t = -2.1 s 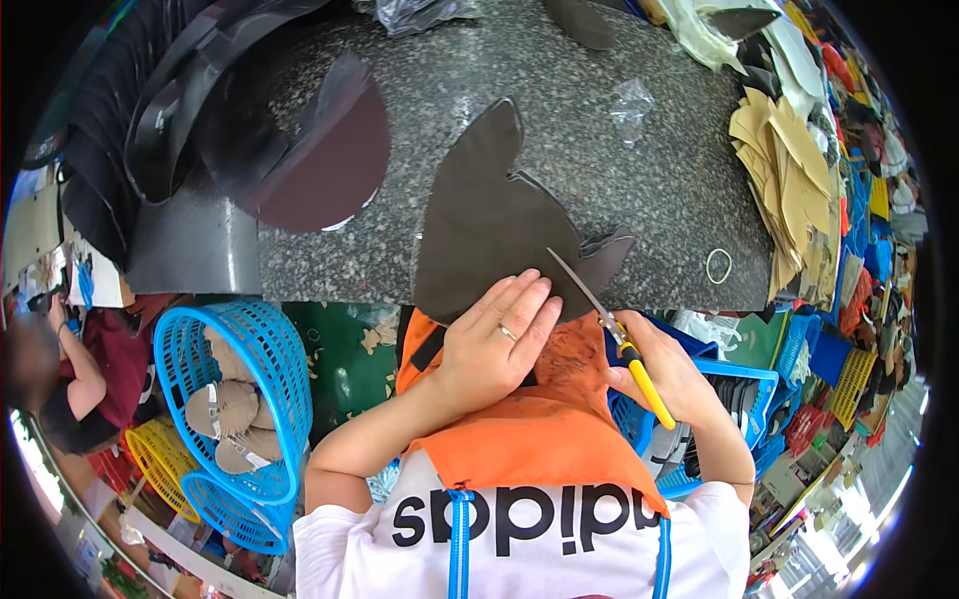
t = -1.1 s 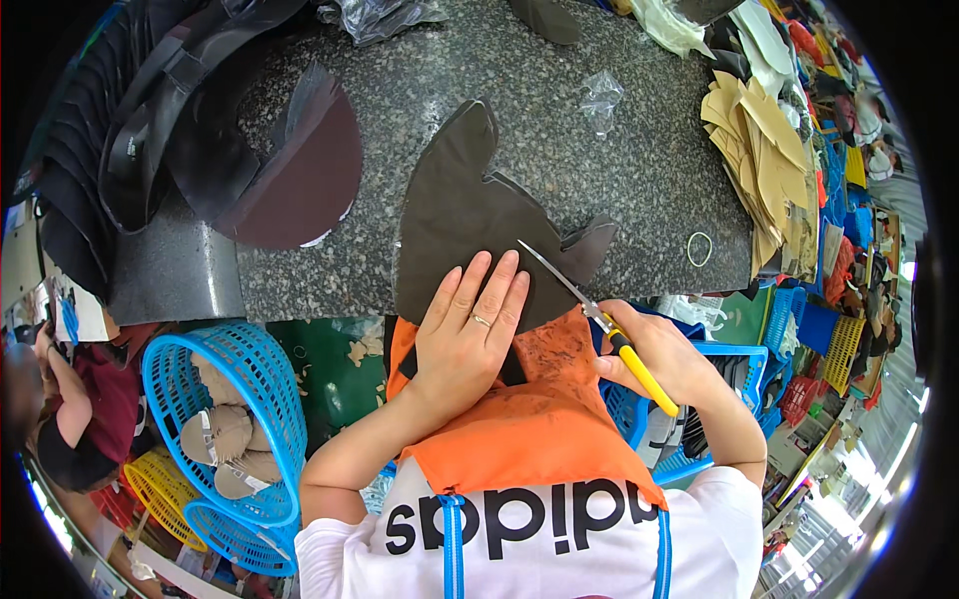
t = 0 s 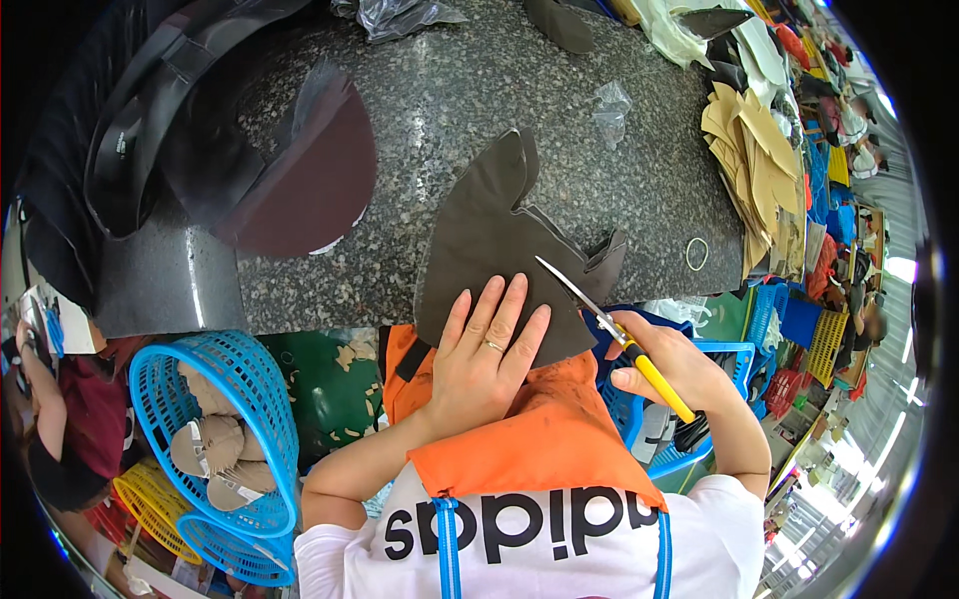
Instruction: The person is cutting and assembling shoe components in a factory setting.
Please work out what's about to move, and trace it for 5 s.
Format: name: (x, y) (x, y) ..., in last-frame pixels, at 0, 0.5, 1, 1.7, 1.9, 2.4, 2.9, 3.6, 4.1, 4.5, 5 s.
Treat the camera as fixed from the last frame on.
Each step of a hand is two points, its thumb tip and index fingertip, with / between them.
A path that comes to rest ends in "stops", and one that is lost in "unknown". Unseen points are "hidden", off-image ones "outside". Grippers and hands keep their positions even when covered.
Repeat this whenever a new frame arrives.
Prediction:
yellow-handled scissors: (617, 332) (589, 330) (567, 336) (515, 341) (498, 340) (478, 324) (533, 323) (772, 406) (811, 304) (782, 274) (784, 244)
dark brown triangular fabric piece: (489, 270) (487, 278) (493, 296) (498, 308) (501, 311) (499, 312) (499, 315) (382, 45) (478, 149) stops
film-backed triangular fabric piece: (489, 270) (487, 278) (493, 296) (498, 308) (501, 311) (499, 312) (499, 315) (382, 45) (478, 149) stops
left hand: (524, 353)/(539, 308) (524, 362)/(541, 317) (531, 379)/(547, 333) (537, 382)/(546, 339) (547, 392)/(548, 346) (553, 404)/(547, 348) (545, 397)/(544, 348) (337, 120)/(371, 10) (401, 236)/(409, 169) (398, 245)/(418, 186) (231, 121)/(203, 52)
right hand: (602, 380)/(609, 322) (580, 365)/(601, 325) (566, 370)/(582, 323) (555, 354)/(585, 310) (554, 357)/(581, 300) (530, 341)/(567, 281) (535, 324)/(578, 271) (712, 376)/(694, 335) (768, 281)/(789, 260) (748, 264)/(767, 243) (772, 207)/(780, 196)

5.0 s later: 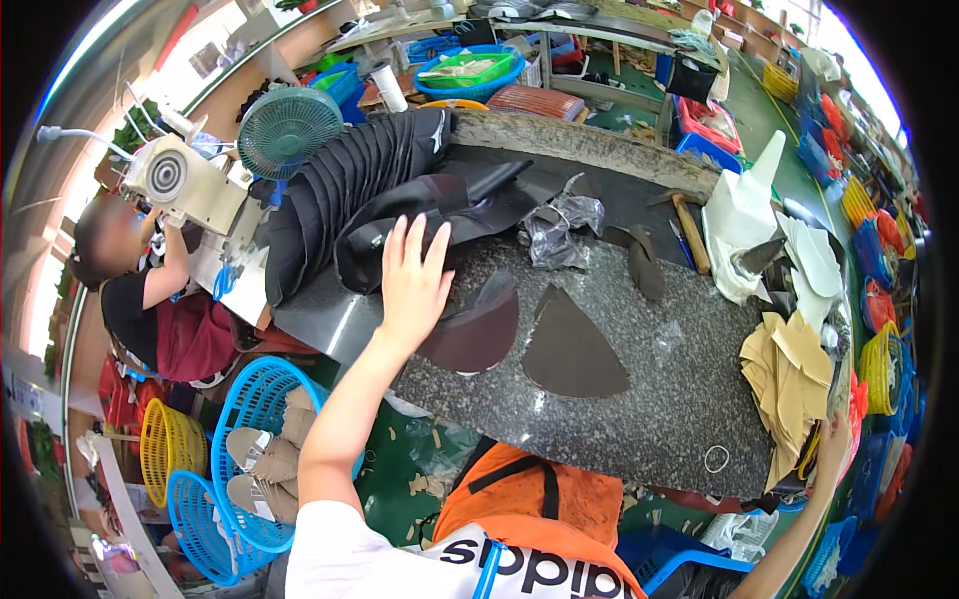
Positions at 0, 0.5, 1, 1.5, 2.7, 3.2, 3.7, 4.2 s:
dark brown triangular fabric piece: (569, 352) (569, 352) (570, 333) (728, 438) (726, 408) (726, 408) (726, 408) (730, 388)
film-backed triangular fabric piece: (569, 352) (569, 352) (570, 333) (727, 438) hidden hidden hidden hidden
black shoe upper with white toe lining: (457, 307) (457, 307) (431, 306) (483, 368) (474, 371) (529, 333) (522, 341) (511, 332)
maroon toe cap piece: (477, 337) (477, 337) (480, 337) (552, 399) (500, 424) (499, 508) (745, 425) (782, 411)
black shoe upper with white stripe: (435, 217) (441, 207) (435, 231) (435, 231) (435, 231) (487, 223) (507, 247) (509, 238)
left hand: (444, 273)/(445, 226) (434, 233)/(432, 205) (462, 384)/(474, 350) (531, 449)/(549, 428) (463, 316)/(462, 268) (501, 271)/(521, 235) (527, 455)/(562, 409) (482, 301)/(494, 260)
right hand: (826, 423)/(836, 410) (796, 386)/(804, 372) (573, 387)/(566, 374) (746, 385)/(735, 368) (524, 466)/(529, 456) (507, 506)/(512, 498) (771, 379)/(780, 368) (702, 408)/(706, 411)

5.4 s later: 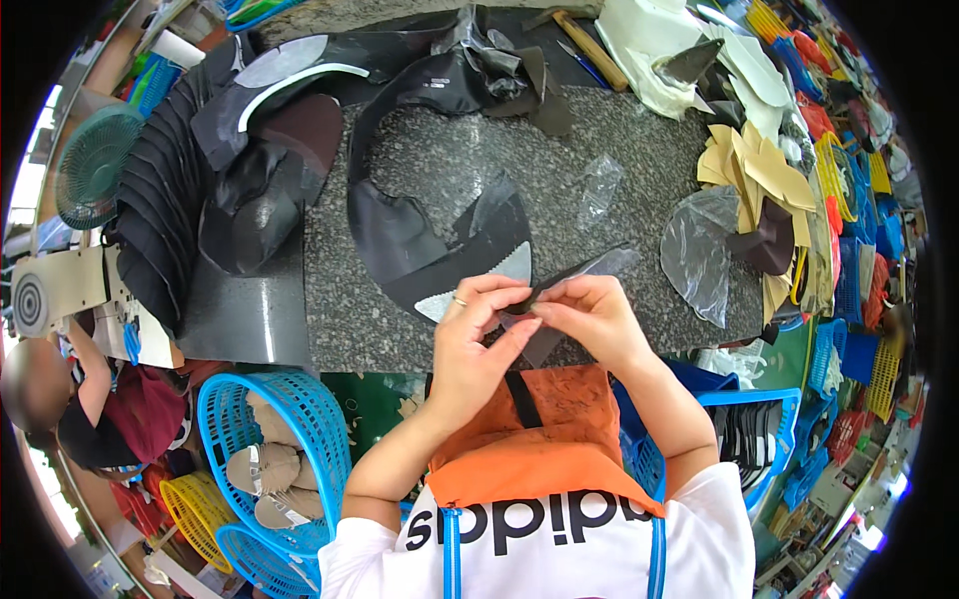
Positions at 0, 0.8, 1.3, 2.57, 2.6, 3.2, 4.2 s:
dark brown triangular fabric piece: (557, 299) (551, 282) (535, 297) (472, 343) (474, 342) (462, 336) (473, 288)
left hand: (531, 323)/(526, 291) (517, 328)/(525, 289) (500, 317)/(497, 307) (509, 445)/(493, 399) (495, 455)/(475, 405) (423, 346)/(429, 332) (417, 296)/(405, 298)
right hand: (537, 308)/(529, 306) (526, 311)/(523, 307) (523, 325)/(514, 329) (565, 302)/(479, 283) (576, 295)/(480, 277) (533, 310)/(498, 296) (512, 232)/(521, 225)

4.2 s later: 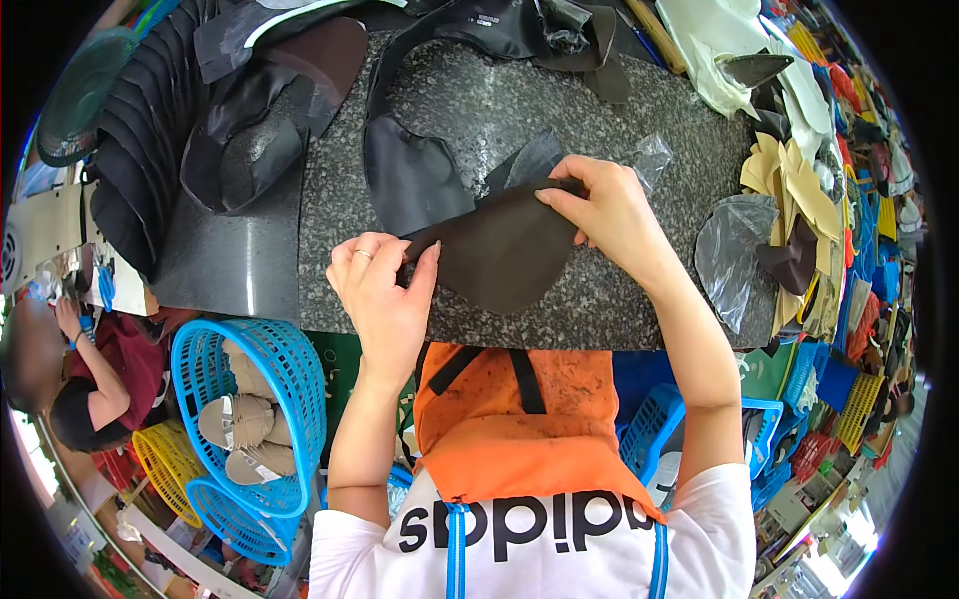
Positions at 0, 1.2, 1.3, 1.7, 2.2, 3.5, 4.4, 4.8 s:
dark brown triangular fabric piece: (502, 252) (501, 255) (502, 255) (502, 254) (504, 243) (507, 227) (515, 240) (509, 246)
left hand: (427, 251)/(413, 252) (430, 263)/(411, 266) (430, 263)/(412, 267) (414, 254)/(397, 265) (573, 325)/(542, 228) (527, 287)/(536, 252) (555, 331)/(559, 284) (567, 371)/(572, 299)
right hand: (545, 194)/(553, 188) (556, 201)/(560, 192) (555, 202)/(559, 194) (555, 205)/(560, 196) (561, 175)/(559, 172) (570, 148)/(574, 125) (603, 260)/(578, 237) (562, 280)/(534, 230)

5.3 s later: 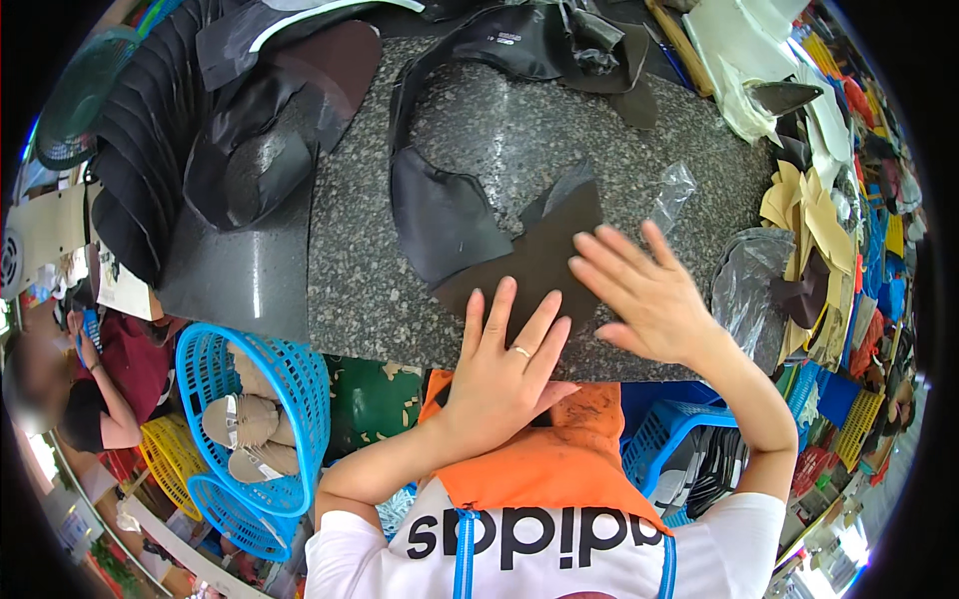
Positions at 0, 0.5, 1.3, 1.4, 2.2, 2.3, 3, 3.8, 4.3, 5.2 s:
dark brown triangular fabric piece: (532, 262) (590, 256) (597, 237) (599, 231) (596, 239) (598, 238) (596, 222) (596, 243) (577, 254) (576, 260)
black shoe upper with white toe lining: (445, 222) (485, 248) (493, 254) (492, 249) (486, 251) (487, 249) (486, 239) (475, 233) (453, 231) (465, 235)
left hand: (561, 385)/(562, 323) (464, 313)/(480, 292) (470, 304)/(475, 287) (485, 317)/(491, 295) (476, 326)/(488, 307) (481, 327)/(493, 309) (465, 280)/(499, 252) (476, 277)/(511, 259) (494, 289)/(523, 273) (474, 300)/(507, 294)
right hand: (597, 332)/(584, 260) (515, 346)/(527, 326) (562, 277)/(565, 274) (564, 267)/(569, 262) (586, 289)/(575, 284) (585, 294)/(572, 289) (585, 252)/(580, 236) (557, 298)/(562, 294) (595, 317)/(596, 263) (583, 336)/(576, 320)

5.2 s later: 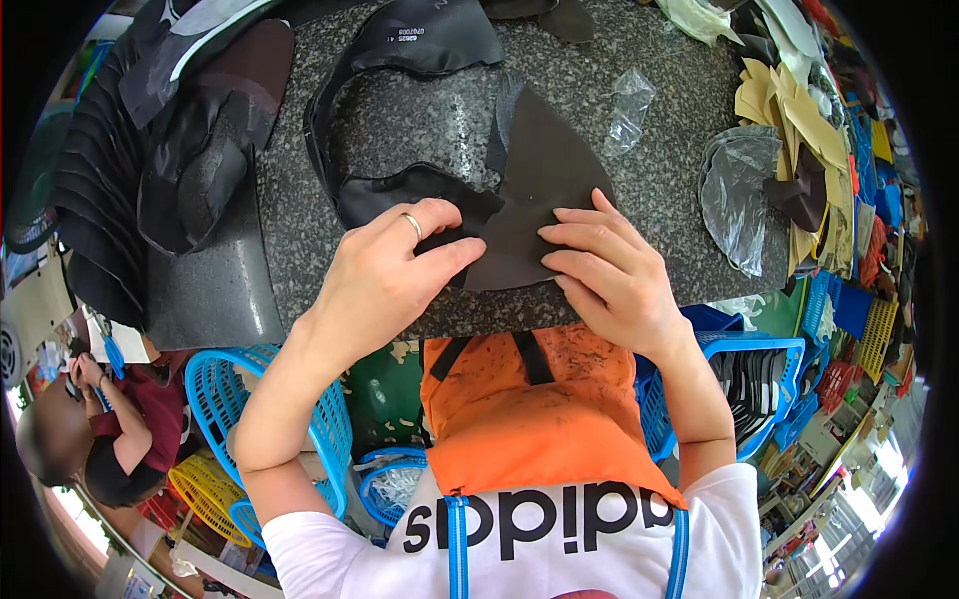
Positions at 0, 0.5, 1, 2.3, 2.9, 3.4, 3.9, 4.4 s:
dark brown triangular fabric piece: (539, 195) (545, 191) (548, 184) (572, 165) (579, 160) (581, 159) (570, 155) (571, 166)
black shoe upper with white toe lining: (412, 195) (413, 193) (423, 199) (459, 199) (465, 196) (465, 196) (468, 204) (467, 213)
left hand: (439, 260)/(471, 245) (439, 266)/(464, 243) (408, 280)/(422, 249) (477, 259)/(498, 218) (489, 273)/(515, 214) (501, 263)/(527, 233) (502, 278)/(507, 262) (495, 284)/(516, 252)
right hand: (567, 275)/(554, 260) (542, 297)/(538, 282) (511, 300)/(493, 258) (576, 266)/(576, 232) (566, 270)/(563, 257) (556, 271)/(558, 260) (560, 285)/(557, 270) (546, 338)/(536, 324)

